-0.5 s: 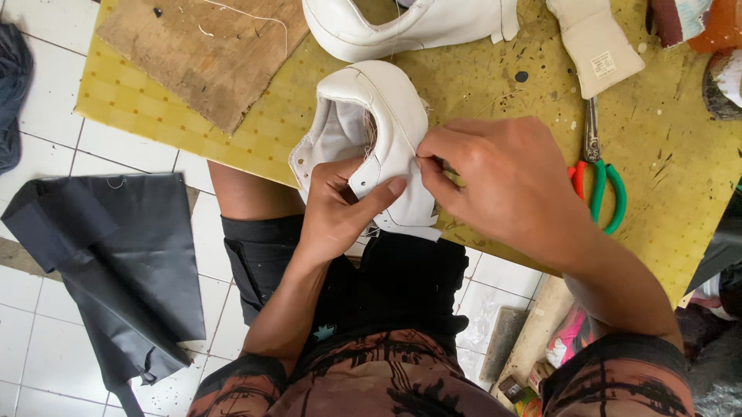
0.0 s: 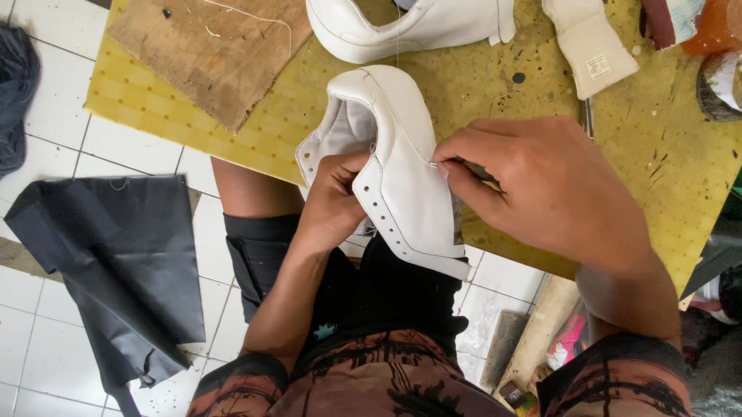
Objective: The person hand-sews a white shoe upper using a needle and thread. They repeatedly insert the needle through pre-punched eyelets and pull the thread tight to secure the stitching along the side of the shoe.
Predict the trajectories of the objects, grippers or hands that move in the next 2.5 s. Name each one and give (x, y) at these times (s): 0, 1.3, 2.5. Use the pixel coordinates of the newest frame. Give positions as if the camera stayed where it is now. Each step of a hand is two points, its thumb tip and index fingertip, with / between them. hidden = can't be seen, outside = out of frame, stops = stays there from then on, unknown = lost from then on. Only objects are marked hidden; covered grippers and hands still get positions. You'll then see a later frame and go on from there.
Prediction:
white leather shoe upper: (394, 168) (386, 168) (379, 169)
sewing needle with white thread: (432, 164) (425, 166) (407, 164)
left hand: (398, 193)/(400, 191) (369, 165)/(378, 158) (384, 183)/(361, 200)
right hand: (451, 169)/(447, 171) (436, 172)/(442, 172) (429, 175)/(434, 187)

